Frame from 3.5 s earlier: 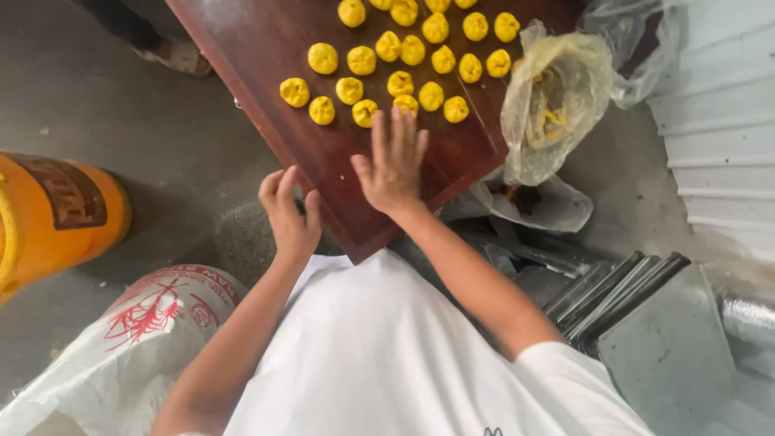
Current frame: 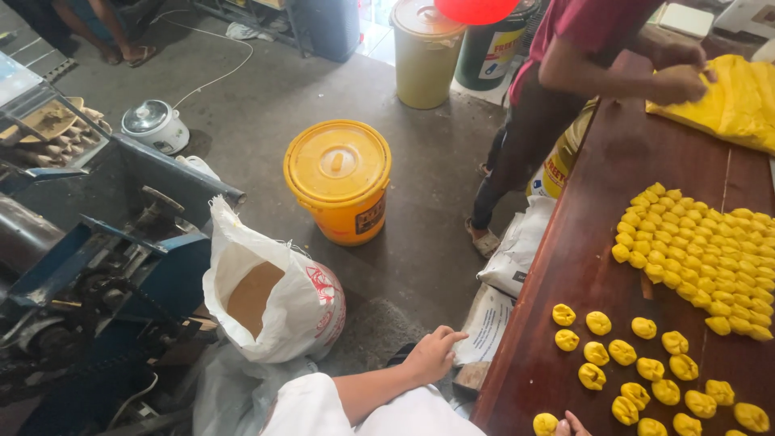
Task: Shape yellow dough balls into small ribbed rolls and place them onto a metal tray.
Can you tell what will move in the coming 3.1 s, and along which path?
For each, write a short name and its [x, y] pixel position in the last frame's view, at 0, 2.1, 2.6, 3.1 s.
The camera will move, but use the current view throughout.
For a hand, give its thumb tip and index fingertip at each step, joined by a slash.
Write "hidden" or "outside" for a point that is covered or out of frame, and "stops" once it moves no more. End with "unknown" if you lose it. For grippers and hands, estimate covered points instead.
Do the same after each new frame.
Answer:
left hand: [452, 355]/[465, 335] [460, 359]/[473, 338] [460, 402]/[472, 377] [471, 370]/[491, 356]

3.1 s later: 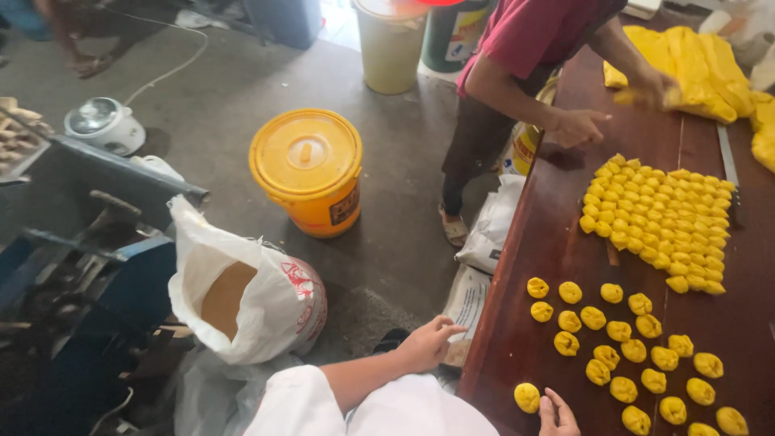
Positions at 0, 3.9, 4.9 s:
yellow dough piece: [527, 397] [527, 397] [542, 356]
right hand: [545, 397]/[548, 391] [583, 413]/[578, 406] outside/[542, 429]

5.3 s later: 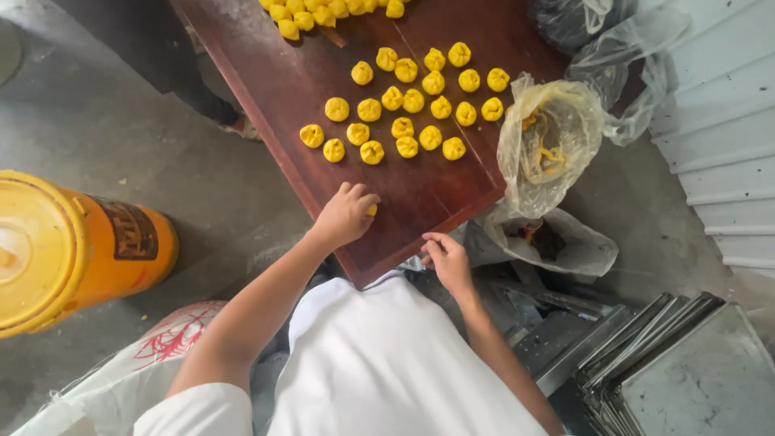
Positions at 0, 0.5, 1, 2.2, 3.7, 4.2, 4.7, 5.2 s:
yellow dough piece: [368, 210] [360, 212] [360, 216] hidden hidden [400, 227] [403, 222] [400, 214]
left hand: [371, 223]/[380, 200] [368, 221]/[362, 189] [359, 221]/[352, 194] [429, 206]/[439, 166] [260, 255]/[231, 242] [283, 264]/[255, 251] [338, 262]/[338, 248] [381, 242]/[371, 221]
right hand: [430, 244]/[424, 238] [445, 243]/[440, 236] [491, 207]/[489, 198] [453, 203]/[451, 196] unknown

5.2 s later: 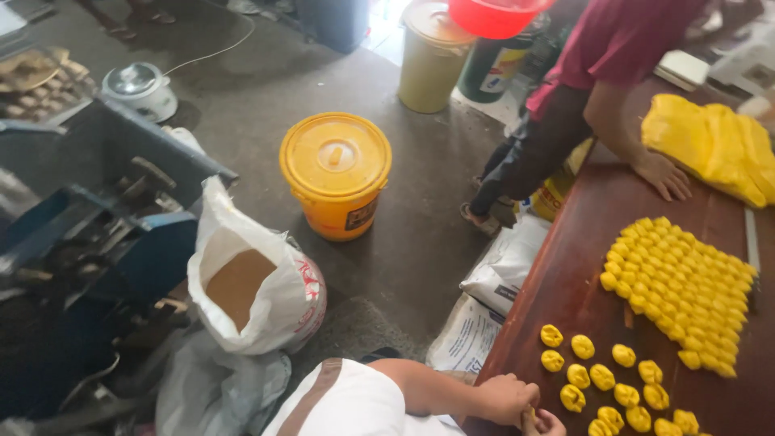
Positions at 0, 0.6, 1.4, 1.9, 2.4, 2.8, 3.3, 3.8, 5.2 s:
yellow dough piece: [530, 420] [536, 433] [558, 428] [563, 401] [563, 401] [563, 401] [563, 401] [563, 401] [566, 411]
left hand: [523, 425]/[533, 403] [529, 419]/[536, 412] [552, 425]/[559, 415] [545, 400]/[574, 408] [564, 382]/[582, 369] [541, 368]/[555, 355] [513, 385]/[525, 376] [555, 370]/[573, 361] [567, 409]/[573, 400]
right hand: [526, 407]/[539, 408] outside/[546, 428] [558, 432]/[572, 434] outside outside [755, 431]/outside outside outside outside

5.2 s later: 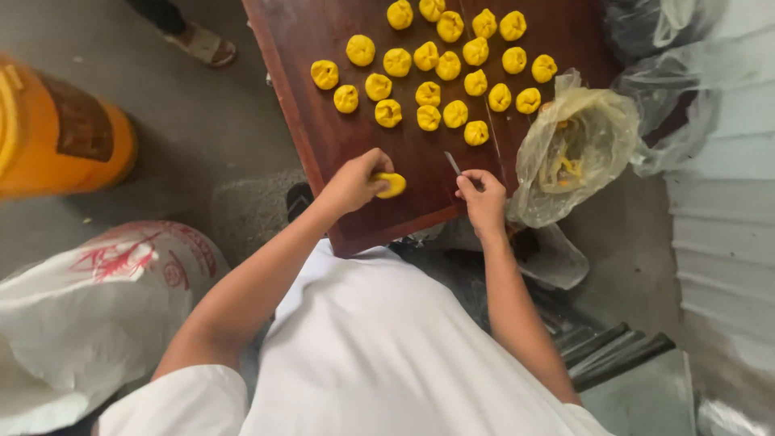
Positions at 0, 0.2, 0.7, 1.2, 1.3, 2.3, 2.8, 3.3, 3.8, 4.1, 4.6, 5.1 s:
yellow dough piece: [389, 185] [374, 174] [373, 184] [371, 175] [370, 174] [373, 177] [369, 171] [364, 164] [382, 181] [380, 170] [381, 165] [381, 164]
small thin metal blade: [454, 165] [461, 166] [472, 166] [478, 162] [476, 163] [514, 177] [514, 180] [456, 179] [439, 193] [442, 194] [427, 179] hidden
left hand: [385, 186]/[385, 172] [370, 192]/[373, 158] [382, 222]/[368, 178] [389, 222]/[393, 183] [387, 221]/[392, 183] [427, 140]/[430, 92] [425, 174]/[424, 127] [391, 214]/[394, 166] [357, 216]/[373, 181] [369, 200]/[371, 156] [387, 224]/[397, 176] [360, 211]/[371, 169]
right hand: [461, 179]/[462, 177] [457, 171]/[459, 168] [461, 174]/[464, 174] [465, 173]/[467, 171] [464, 174]/[467, 171] [474, 196]/[475, 193] [465, 198]/[474, 183] [428, 198]/[434, 175] [419, 209]/[429, 188] [420, 219]/[429, 200] [402, 206]/[411, 181] [387, 194]/[392, 173]

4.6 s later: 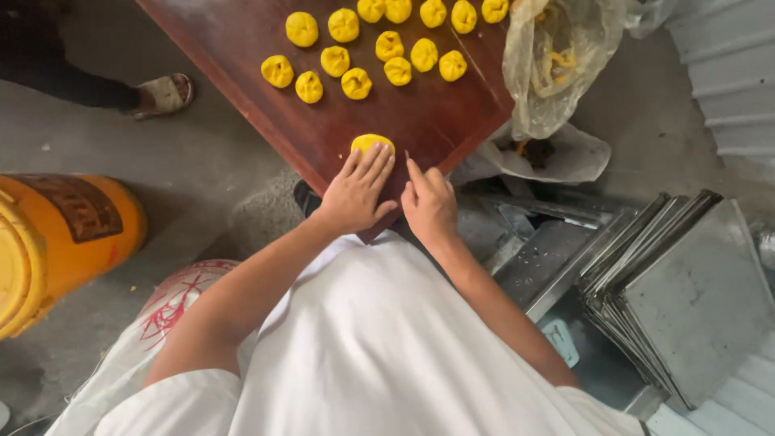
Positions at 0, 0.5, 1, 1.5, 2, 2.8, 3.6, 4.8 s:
yellow dough piece: [372, 149] [371, 147] [375, 155] [378, 155] [381, 151] [389, 131] [389, 141] [400, 165]
small thin metal blade: [408, 159] hidden hidden hidden hidden hidden hidden [472, 107]
left hand: [397, 206]/[390, 154] [366, 203]/[363, 157] [363, 190]/[359, 150] [358, 180]/[355, 143] [364, 159]/[358, 125] [387, 157]/[387, 141] [391, 157]/[383, 144] [391, 178]/[387, 153]
right hand: [406, 184]/[406, 156] [387, 176]/[385, 153] [387, 191]/[384, 167] [381, 188]/[379, 164] [409, 180]/[403, 159] [414, 142]/[400, 130] [397, 155]/[396, 141] [404, 176]/[402, 154]

